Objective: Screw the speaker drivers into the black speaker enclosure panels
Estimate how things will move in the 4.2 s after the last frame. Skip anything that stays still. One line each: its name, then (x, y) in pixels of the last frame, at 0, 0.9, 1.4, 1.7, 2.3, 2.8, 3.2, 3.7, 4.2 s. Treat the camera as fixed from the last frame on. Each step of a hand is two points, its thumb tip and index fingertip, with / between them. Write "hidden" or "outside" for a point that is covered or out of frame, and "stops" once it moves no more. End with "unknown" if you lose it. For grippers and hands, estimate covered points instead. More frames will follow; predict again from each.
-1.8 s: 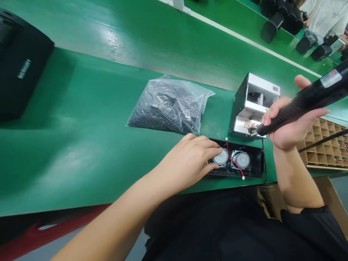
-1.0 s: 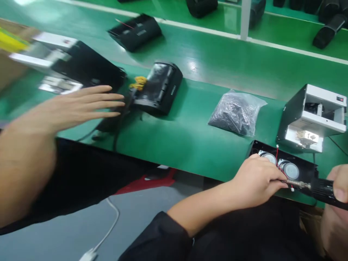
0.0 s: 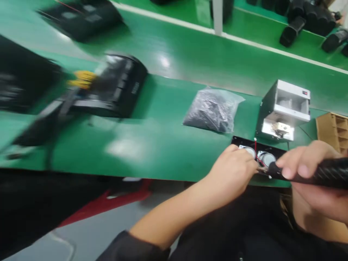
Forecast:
black electric screwdriver: (318, 173) hidden hidden hidden (309, 160) (333, 103) (326, 105) (324, 129) (277, 127)
black enclosure panel with fitted drivers: (258, 158) (260, 156) (259, 158) (260, 159) (259, 159) (268, 160) (268, 159) (268, 158) (262, 155)
left hand: (257, 169)/(252, 175) (246, 155)/(245, 158) (244, 155)/(243, 160) (243, 156)/(245, 160) (248, 158)/(250, 153) (256, 173)/(253, 141) (257, 173)/(251, 140) (258, 175)/(248, 134) (262, 175)/(248, 133)

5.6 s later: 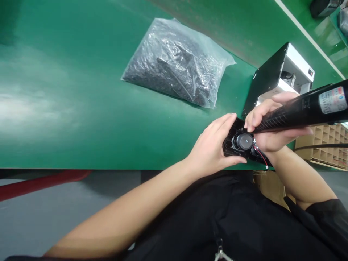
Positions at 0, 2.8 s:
black electric screwdriver: (302, 111) (278, 143)
left hand: (245, 164)/(237, 114) (243, 166)/(245, 117)
right hand: (316, 136)/(276, 101) (338, 160)/(284, 109)

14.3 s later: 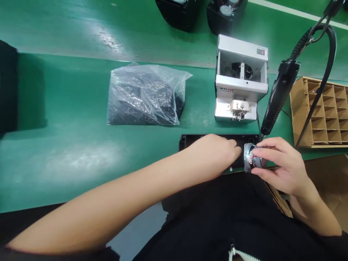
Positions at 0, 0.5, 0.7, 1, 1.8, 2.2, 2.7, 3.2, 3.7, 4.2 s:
round silver speaker driver: (254, 158) (236, 151) (233, 151) (233, 150) (233, 150) (233, 150) (234, 150) (233, 150) (233, 150) (230, 151)
left hand: (222, 156)/(225, 159) (197, 154)/(204, 157) (198, 156)/(208, 156) (195, 155)/(210, 153) (205, 152)/(211, 148) (207, 153)/(213, 147) (207, 153)/(211, 148) (208, 154)/(211, 147) (207, 154)/(211, 148) (204, 164)/(210, 153)
right hand: (253, 167)/(252, 155) (233, 158)/(232, 148) (234, 158)/(231, 148) (238, 158)/(229, 146) (240, 159)/(230, 145) (237, 157)/(230, 145) (239, 157)/(230, 144) (237, 157)/(230, 144) (237, 158)/(229, 146) (237, 158)/(224, 151)

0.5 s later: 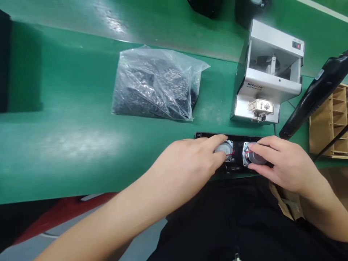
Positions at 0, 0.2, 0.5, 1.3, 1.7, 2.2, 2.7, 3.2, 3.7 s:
round silver speaker driver: (253, 154) (248, 153) (248, 152) (248, 152) (248, 152) (248, 153) (248, 152) (246, 152) (242, 153)
left hand: (211, 155)/(218, 158) (213, 157)/(222, 158) (210, 156)/(224, 155) (222, 153)/(226, 149) (223, 155)/(228, 148) (225, 155)/(226, 149) (225, 156)/(227, 148) (223, 155)/(226, 149) (216, 165)/(223, 154)
right hand: (251, 162)/(249, 151) (250, 162)/(246, 151) (254, 162)/(245, 148) (256, 163)/(246, 147) (253, 161)/(246, 147) (254, 160)/(246, 146) (252, 161)/(246, 146) (252, 162)/(245, 148) (249, 161)/(237, 153)

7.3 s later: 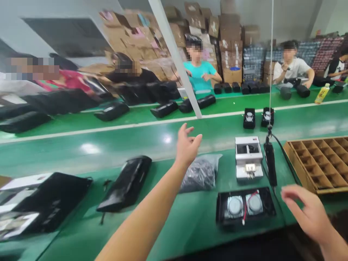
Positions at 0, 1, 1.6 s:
black electric screwdriver: (270, 163) (292, 160) (290, 164)
round silver speaker driver: (254, 204) (256, 196) (257, 196)
left hand: (199, 144)/(188, 131) (255, 209)/(255, 195) (253, 209)/(255, 197)
right hand: (285, 192)/(281, 187) (307, 157)/(290, 150) (302, 161)/(288, 155)

